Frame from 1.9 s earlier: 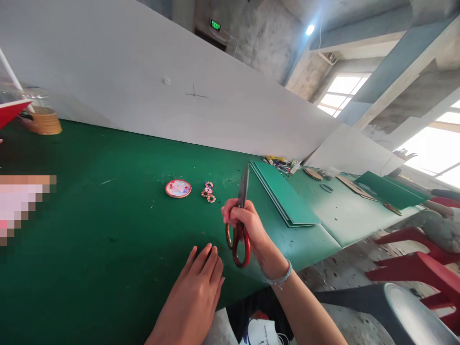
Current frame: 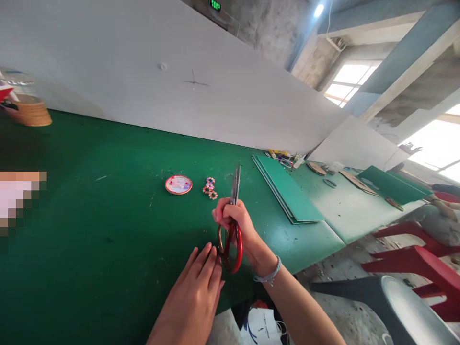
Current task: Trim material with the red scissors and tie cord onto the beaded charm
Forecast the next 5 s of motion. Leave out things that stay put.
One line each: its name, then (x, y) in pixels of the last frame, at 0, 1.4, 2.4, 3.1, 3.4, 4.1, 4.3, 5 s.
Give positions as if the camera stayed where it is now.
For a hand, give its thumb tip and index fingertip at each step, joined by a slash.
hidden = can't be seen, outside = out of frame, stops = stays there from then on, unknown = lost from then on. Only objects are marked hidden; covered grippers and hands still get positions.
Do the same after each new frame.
red-handled scissors: (234, 217) (224, 230) (246, 214) (254, 218) (235, 220) (244, 217) (250, 225) (262, 213)
left hand: (219, 282)/(223, 262) (215, 286)/(222, 263) (218, 281)/(223, 260) (225, 282)/(225, 258) (223, 284)/(227, 257) (216, 283)/(227, 259) (214, 286)/(227, 265) (215, 279)/(230, 254)
right hand: (220, 216)/(218, 221) (213, 233)/(209, 241) (230, 219)/(227, 226) (239, 220)/(237, 228) (224, 222)/(218, 229) (232, 218)/(228, 225) (237, 224)/(234, 230) (247, 213)/(243, 219)

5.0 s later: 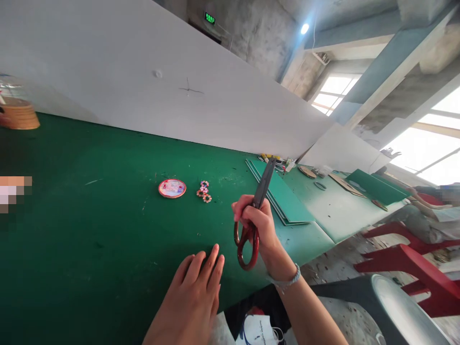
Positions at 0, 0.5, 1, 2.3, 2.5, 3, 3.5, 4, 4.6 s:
red-handled scissors: (254, 213) (234, 218) (230, 214) (238, 220) (239, 222) (243, 206) (232, 217) (230, 217) (236, 209)
left hand: (210, 282)/(224, 256) (211, 286)/(223, 259) (212, 284)/(224, 257) (214, 292)/(221, 265) (207, 299)/(218, 269) (212, 288)/(221, 259) (200, 300)/(213, 268) stops
right hand: (240, 213)/(236, 219) (222, 222)/(219, 228) (221, 217)/(217, 223) (228, 222)/(225, 228) (229, 223)/(225, 228) (228, 212)/(225, 218) (222, 220)/(218, 225) (221, 219)/(219, 226) (223, 213)/(220, 220)

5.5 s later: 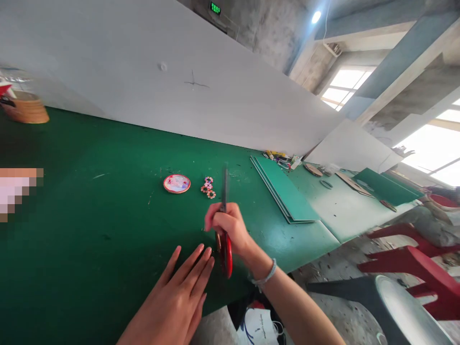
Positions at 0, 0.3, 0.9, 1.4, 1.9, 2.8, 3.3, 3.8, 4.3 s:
red-handled scissors: (224, 220) (227, 221) (222, 221) (233, 213) (230, 219) (224, 216) (233, 218) (236, 215) (225, 222)
left hand: (204, 291)/(219, 263) (202, 292)/(217, 263) (201, 295)/(217, 266) (196, 298)/(212, 268) (195, 296)/(213, 266) (195, 297)/(215, 266) (195, 299)/(214, 266) (199, 293)/(219, 260) (206, 295)/(217, 266)
right hand: (216, 218)/(213, 225) (215, 222)/(210, 229) (209, 225)/(205, 233) (217, 219)/(211, 226) (217, 221)/(212, 228) (213, 216)/(209, 223) (223, 221)/(217, 227) (225, 219)/(220, 225) (210, 224)/(204, 231)

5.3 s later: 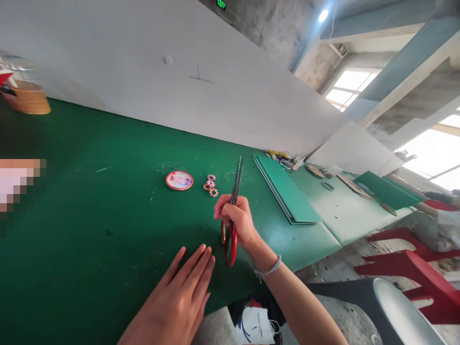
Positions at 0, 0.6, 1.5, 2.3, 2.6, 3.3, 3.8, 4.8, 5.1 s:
red-handled scissors: (232, 211) (243, 214) (236, 219) (247, 220) (247, 213) (236, 224) stops
left hand: (211, 299)/(217, 267) (206, 298)/(217, 271) (207, 291)/(220, 261) (204, 296)/(221, 259) (203, 295)/(218, 263) (207, 304)/(210, 286) (210, 305)/(215, 277) (207, 304)/(219, 274) (205, 301)/(218, 272)
right hand: (225, 211)/(221, 217) (231, 214)/(228, 220) (221, 219)/(216, 227) (233, 219)/(229, 226) (232, 213)/(229, 219) (222, 225)/(218, 232) stops

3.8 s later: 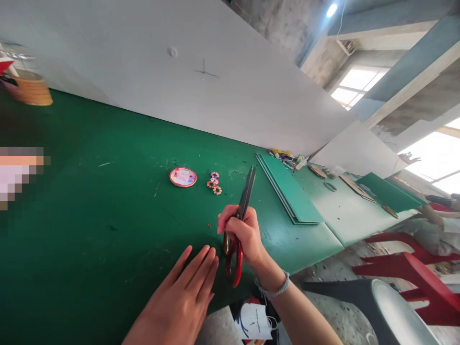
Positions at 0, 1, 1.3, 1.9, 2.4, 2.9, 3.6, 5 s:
red-handled scissors: (239, 224) (237, 223) (239, 223) (237, 222) (242, 215) (232, 220) (233, 230) (285, 221)
left hand: (213, 303)/(218, 275) (211, 302)/(222, 272) (208, 299)/(221, 270) (210, 297)/(225, 264) (212, 293)/(216, 269) (206, 303)/(212, 281) (204, 304)/(215, 281) unknown
right hand: (224, 226)/(221, 234) (224, 225)/(219, 232) (225, 226)/(222, 233) (223, 224)/(217, 232) (227, 217)/(222, 224) (219, 223)/(214, 230) (218, 232)/(213, 240) (270, 219)/(270, 225)

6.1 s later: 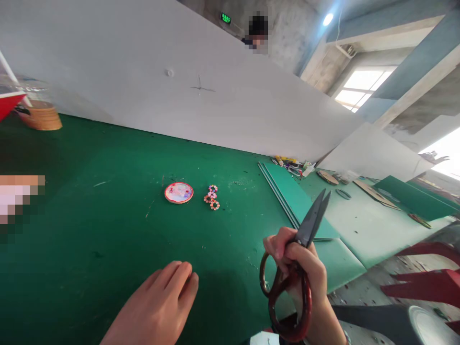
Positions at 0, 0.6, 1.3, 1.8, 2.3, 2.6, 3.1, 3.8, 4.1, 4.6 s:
red-handled scissors: (298, 253) (279, 241) (234, 246) (245, 244) (222, 243) (225, 242) (238, 231) (209, 253) (232, 234) (226, 257)
left hand: (167, 294)/(195, 280) (172, 296)/(200, 276) (168, 298)/(196, 276) (168, 302)/(197, 288) (170, 303)/(201, 286) (166, 303)/(197, 284) (169, 302)/(196, 288) (171, 300)/(197, 292) (168, 303)/(197, 287) (177, 302)/(200, 288)
right hand: (281, 250)/(281, 259) (260, 240)/(257, 251) (218, 249)/(212, 258) (227, 251)/(221, 261) (208, 248)/(203, 256) (212, 244)/(205, 253) (218, 238)/(213, 248) (201, 251)/(194, 263) (214, 239)/(208, 249) (213, 255)/(207, 267)

